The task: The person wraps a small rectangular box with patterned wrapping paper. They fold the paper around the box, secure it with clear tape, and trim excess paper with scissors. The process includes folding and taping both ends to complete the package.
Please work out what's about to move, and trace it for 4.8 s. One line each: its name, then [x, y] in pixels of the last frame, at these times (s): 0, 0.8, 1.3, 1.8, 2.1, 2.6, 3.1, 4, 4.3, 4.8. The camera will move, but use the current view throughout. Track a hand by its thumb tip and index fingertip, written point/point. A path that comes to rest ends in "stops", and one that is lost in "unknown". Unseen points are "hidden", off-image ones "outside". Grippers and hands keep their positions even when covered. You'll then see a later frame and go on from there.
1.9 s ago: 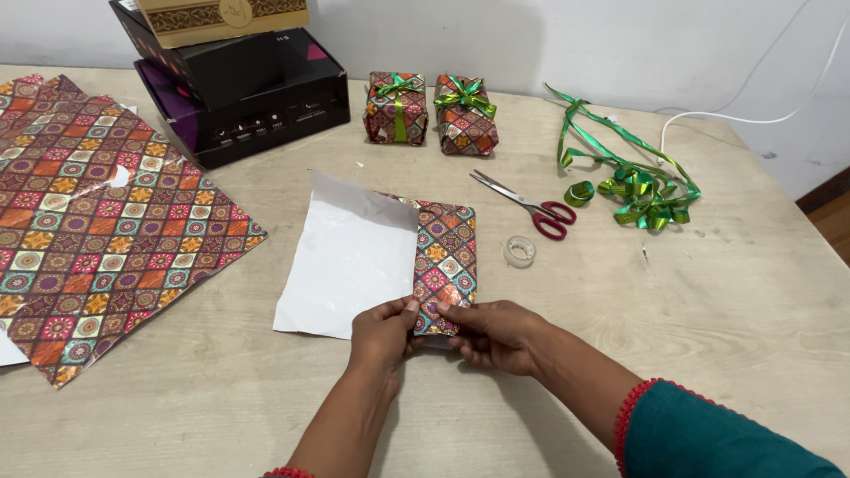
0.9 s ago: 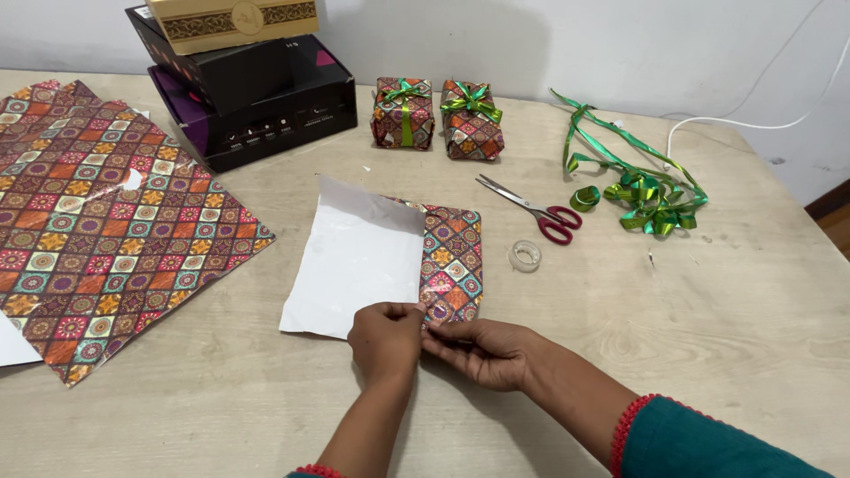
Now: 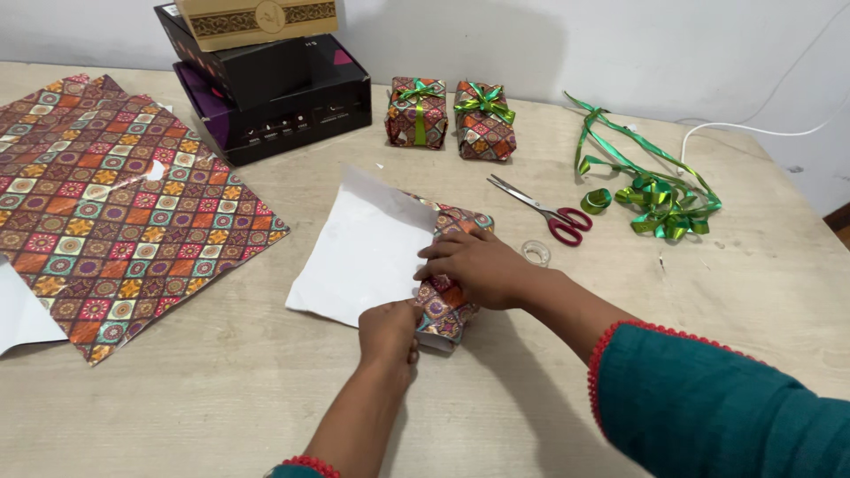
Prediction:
box partly wrapped in patterned paper: [432, 272] [463, 340] [461, 342] [459, 343] [459, 345] [458, 343] [458, 345] [455, 358] stops
left hand: [420, 306]/[422, 311] [400, 290]/[368, 273] [396, 294]/[382, 268] [397, 294]/[404, 279] [405, 300]/[396, 289] [398, 300]/[391, 295] [400, 302]/[398, 300] [389, 316]/[387, 311] [408, 293]/[395, 310] [401, 302]/[398, 312]
right hand: [462, 294]/[417, 277] [439, 330]/[453, 319] [417, 296]/[424, 307] [419, 301]/[421, 291] [414, 297]/[419, 295] [413, 296]/[414, 304] [413, 297]/[410, 308] [418, 287]/[427, 302] [421, 287]/[428, 306] [418, 289]/[414, 284]

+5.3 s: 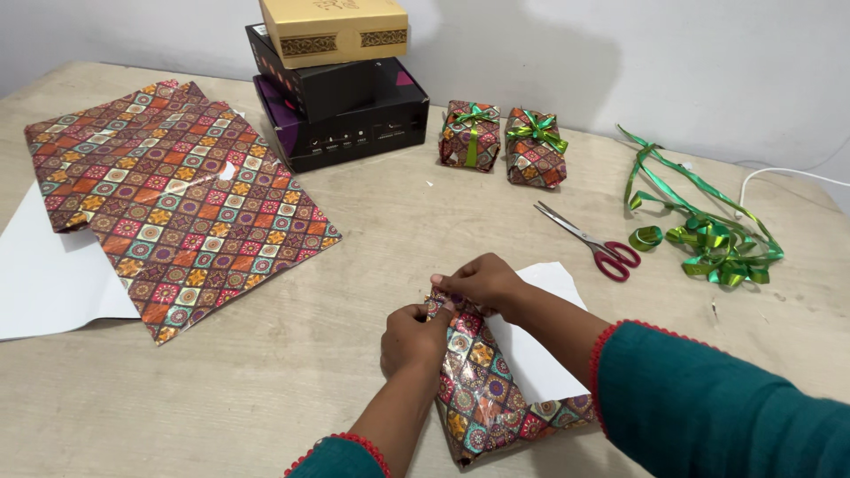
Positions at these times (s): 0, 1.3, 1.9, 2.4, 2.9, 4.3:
left hand: [452, 305]/[429, 318] [438, 290]/[434, 306] [443, 299]/[426, 310] [447, 329]/[428, 328] [447, 325]/[435, 324] [449, 300]/[443, 302]
right hand: [433, 281]/[452, 300] [445, 276]/[452, 293] [467, 304]/[475, 315] [473, 312]/[475, 319] [469, 312]/[472, 316] [459, 298]/[454, 302]

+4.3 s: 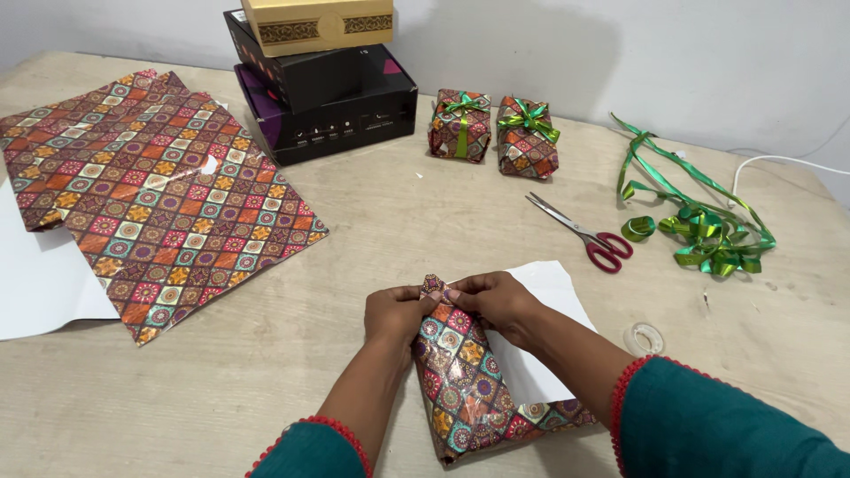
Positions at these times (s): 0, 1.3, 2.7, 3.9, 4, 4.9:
box partly wrapped in patterned paper: [478, 370] [478, 372] [480, 378] [484, 380] [484, 380] [491, 393]
left hand: [438, 295]/[433, 296] [430, 290]/[421, 284] [443, 304]/[434, 299] [445, 315]/[413, 316] [452, 326]/[404, 318] [455, 321]/[430, 329]
right hand: [449, 292]/[444, 296] [450, 294]/[440, 284] [452, 301]/[452, 291] [451, 305]/[455, 304] [452, 308]/[449, 295] [433, 396]/[470, 342]

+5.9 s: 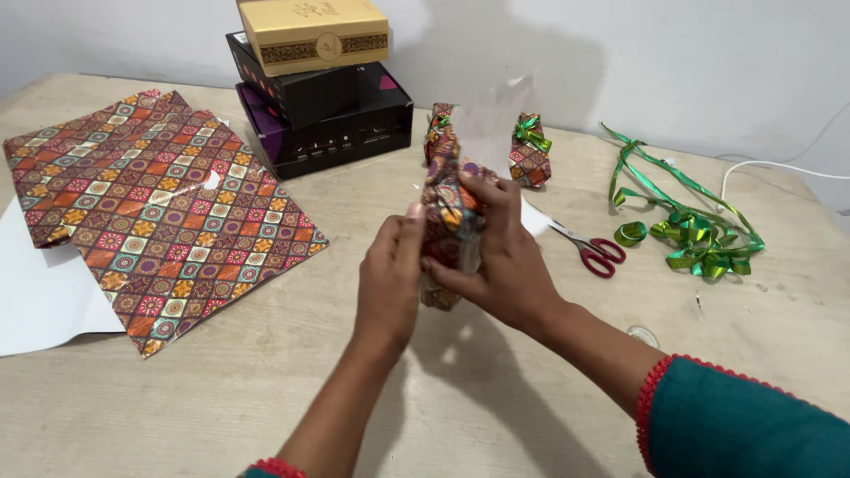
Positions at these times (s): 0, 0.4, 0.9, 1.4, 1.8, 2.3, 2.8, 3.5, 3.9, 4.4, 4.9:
box partly wrapped in patterned paper: [456, 232] [486, 276] [493, 278] [489, 280] [491, 285] [492, 288] [490, 286] [498, 282] [505, 282] [496, 279] [495, 277]
left hand: [413, 214]/[433, 245] [473, 303]/[467, 291] [493, 287]/[470, 288] [481, 276]/[475, 273] [485, 253]/[475, 272] [487, 258]/[478, 264] [483, 259]/[474, 271] [493, 264]/[486, 263] [511, 252]/[494, 264] [493, 288]/[484, 265] [474, 281]/[469, 268]
right hand: [430, 268]/[471, 181] [466, 338]/[500, 259] [482, 341]/[506, 270] [509, 277]/[504, 263] [506, 278]/[508, 242] [510, 277]/[496, 254] [500, 256]/[505, 231] [503, 254]/[495, 250] [507, 256]/[503, 252] [503, 256]/[503, 247] [503, 252]/[497, 243]

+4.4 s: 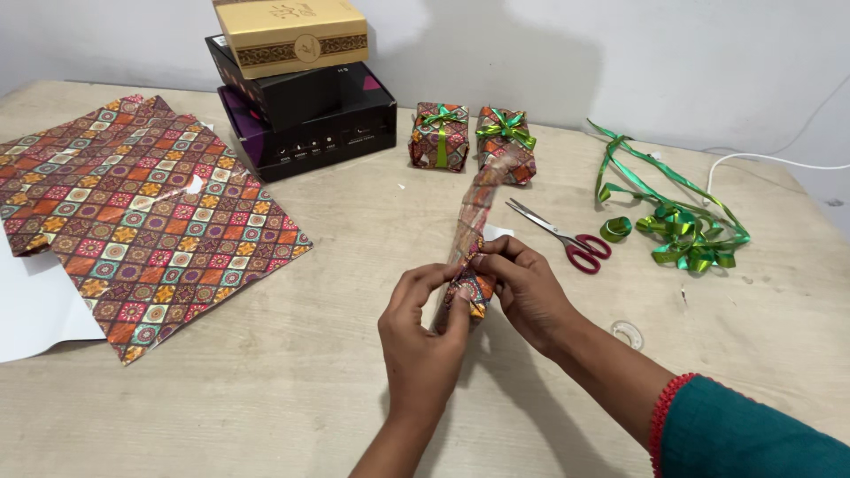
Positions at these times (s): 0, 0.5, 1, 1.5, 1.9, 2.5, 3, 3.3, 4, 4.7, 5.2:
box partly wrapped in patterned paper: [471, 281] [471, 280] [469, 282] [470, 284] [471, 283] [468, 279] [467, 280] [466, 279] [391, 291] [391, 297] [399, 299]
left hand: [466, 290]/[458, 268] [449, 284]/[444, 271] [448, 274]/[445, 268] [457, 246]/[446, 246] [459, 248]/[449, 245] [457, 276]/[454, 259] [487, 313]/[459, 262] [477, 304]/[458, 262] [481, 302]/[479, 268] [462, 280]/[429, 187] [472, 276]/[444, 242]
right hand: [481, 258]/[481, 249] [479, 254]/[474, 244] [479, 256]/[470, 246] [486, 259]/[476, 246] [479, 258]/[473, 247] [479, 258]/[477, 235] [478, 256]/[478, 239] [481, 258]/[497, 247] [496, 233]/[478, 262] [478, 299]/[475, 248] [484, 296]/[475, 271]

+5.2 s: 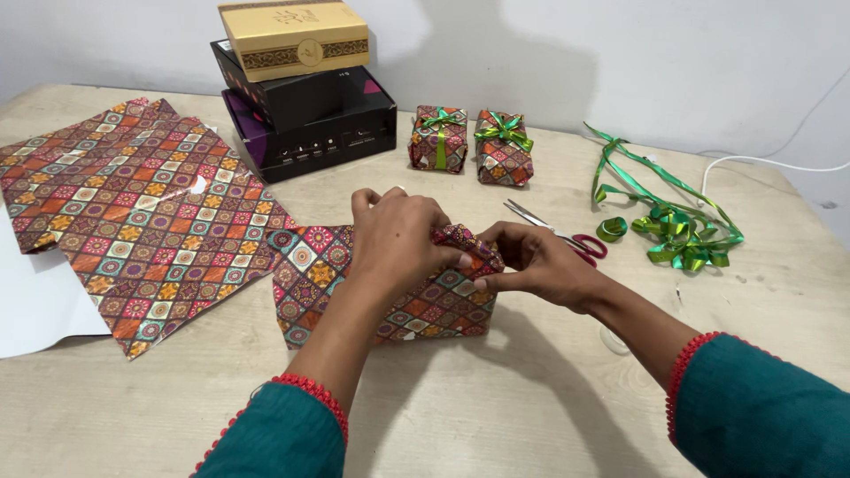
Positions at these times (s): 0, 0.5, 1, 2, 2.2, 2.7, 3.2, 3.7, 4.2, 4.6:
box partly wrapped in patterned paper: [398, 289] [398, 295] [402, 288] [404, 287] [403, 289] [403, 292] [398, 293] [399, 283] [392, 260] [398, 281]
left hand: [469, 266]/[442, 234] [463, 263]/[450, 246] [460, 257]/[451, 237] [462, 242]/[454, 233] [462, 247]/[455, 234] [457, 243]/[448, 215] [429, 249]/[380, 261] [343, 140]/[322, 154] [414, 241]/[446, 288] [367, 258]/[433, 275]
right hand: [481, 287]/[473, 263] [477, 292]/[468, 262] [480, 255]/[480, 266] [478, 248]/[485, 235] [494, 213]/[494, 217] [469, 257]/[470, 239] [470, 259]/[463, 255] [476, 254]/[469, 262] [473, 253]/[467, 251] [472, 307]/[459, 281]

